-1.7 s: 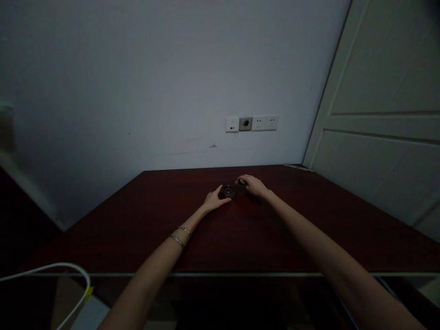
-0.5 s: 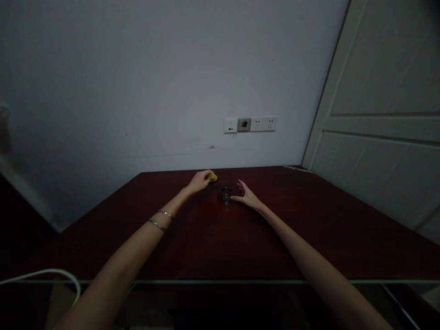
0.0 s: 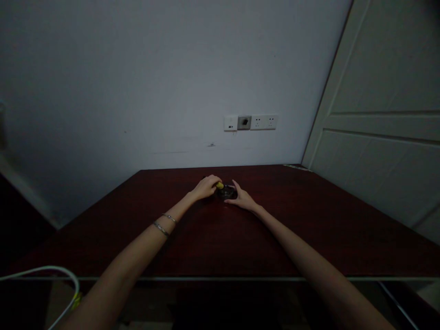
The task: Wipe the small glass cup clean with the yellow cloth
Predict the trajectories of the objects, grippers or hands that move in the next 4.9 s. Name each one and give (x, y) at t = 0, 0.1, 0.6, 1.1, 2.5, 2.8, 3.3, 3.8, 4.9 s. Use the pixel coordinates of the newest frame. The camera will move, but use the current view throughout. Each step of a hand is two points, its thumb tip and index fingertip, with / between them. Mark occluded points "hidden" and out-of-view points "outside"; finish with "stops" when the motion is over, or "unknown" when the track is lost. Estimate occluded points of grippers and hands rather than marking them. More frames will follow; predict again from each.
yellow and dark grey cloth: (219, 187) (219, 188) (213, 186) (216, 187) (249, 185) (247, 188) (246, 189) (240, 183) (229, 185)
left hand: (215, 187)/(222, 185) (216, 187)/(223, 186) (209, 186)/(216, 184) (211, 188)/(218, 187) (228, 205)/(223, 181) (230, 207)/(225, 182) (229, 203)/(227, 187) (233, 195)/(222, 182) (233, 199)/(224, 189)

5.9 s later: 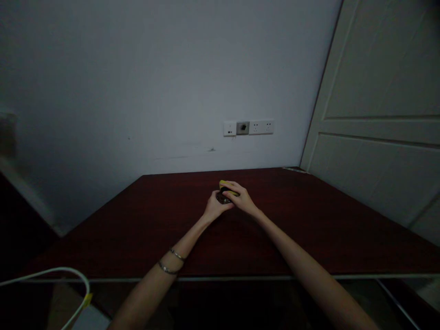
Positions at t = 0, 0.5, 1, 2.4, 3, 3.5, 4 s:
yellow and dark grey cloth: (227, 189) (229, 188) (230, 190) (232, 189) (232, 192) (235, 196) (237, 198)
right hand: (226, 193)/(222, 184) (229, 191)/(225, 183) (228, 189)/(224, 182) (230, 191)/(227, 181) (230, 189)/(227, 182) stops

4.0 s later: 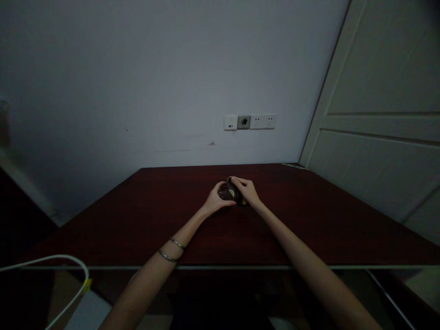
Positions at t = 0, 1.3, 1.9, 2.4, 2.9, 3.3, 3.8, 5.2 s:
small glass cup: (226, 192) (223, 187) (221, 185) (224, 185) (223, 188) (223, 189) stops
left hand: (235, 203)/(227, 183) (231, 193)/(226, 182) (226, 186)/(226, 184) (229, 192)/(225, 179) (231, 197)/(225, 182) (233, 198)/(226, 183) (232, 199)/(226, 182) (234, 201)/(230, 185)
right hand: (232, 180)/(229, 178) (234, 181)/(231, 174) (226, 197)/(229, 171) (227, 189)/(231, 173) (228, 187)/(228, 176) (230, 185)/(228, 176) stops

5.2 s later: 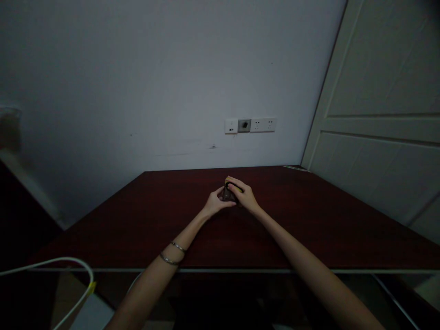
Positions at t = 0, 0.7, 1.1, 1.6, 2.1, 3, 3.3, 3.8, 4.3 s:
yellow and dark grey cloth: (233, 188) (235, 191) (233, 188) (234, 188) (234, 190) (230, 187) (231, 185) (240, 195) (234, 187)
left hand: (235, 204)/(231, 187) (236, 203)/(231, 188) (234, 199)/(230, 188) (231, 194)/(230, 190) (234, 197)/(229, 189) (234, 202)/(229, 191) (235, 203)/(229, 191) (235, 200)/(231, 189) (228, 188)/(229, 194)
right hand: (230, 187)/(226, 180) (233, 184)/(228, 178) (231, 187)/(228, 179) (232, 188)/(229, 179) (231, 187)/(229, 179) (227, 195)/(224, 186) (229, 192)/(226, 184) (236, 181)/(232, 178) (226, 201)/(230, 175)

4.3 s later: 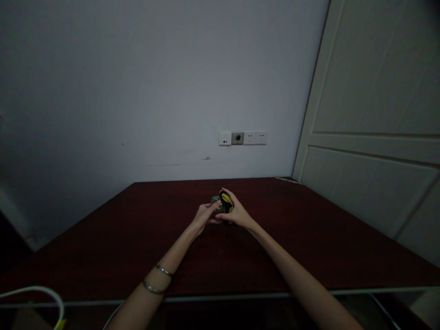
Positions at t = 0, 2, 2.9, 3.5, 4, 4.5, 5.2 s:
right hand: (219, 217)/(223, 189) (221, 206)/(218, 197) (227, 196)/(224, 191) (226, 199)/(222, 192) (221, 203)/(218, 195) (218, 208)/(215, 200) (228, 196)/(224, 191)

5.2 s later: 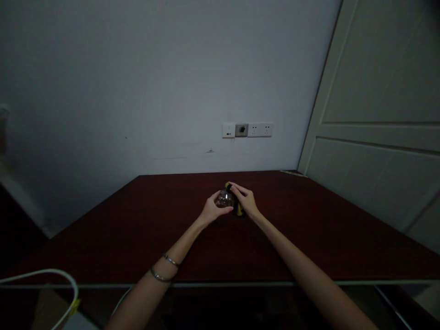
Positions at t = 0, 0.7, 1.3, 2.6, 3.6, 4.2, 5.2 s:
yellow and dark grey cloth: (236, 201) (236, 201) (232, 196) (230, 192) (231, 195) (233, 196) (222, 198)
left hand: (233, 208)/(227, 192) (232, 207)/(227, 192) (226, 197)/(226, 198) (231, 211)/(221, 189) (232, 212)/(222, 190) (232, 215)/(225, 191) (228, 210)/(224, 193)
right hand: (232, 188)/(228, 183) (232, 189)/(227, 183) (224, 209)/(226, 182) (229, 195)/(226, 189) (229, 193)/(227, 184) (230, 192)/(227, 185) (223, 207)/(217, 193)

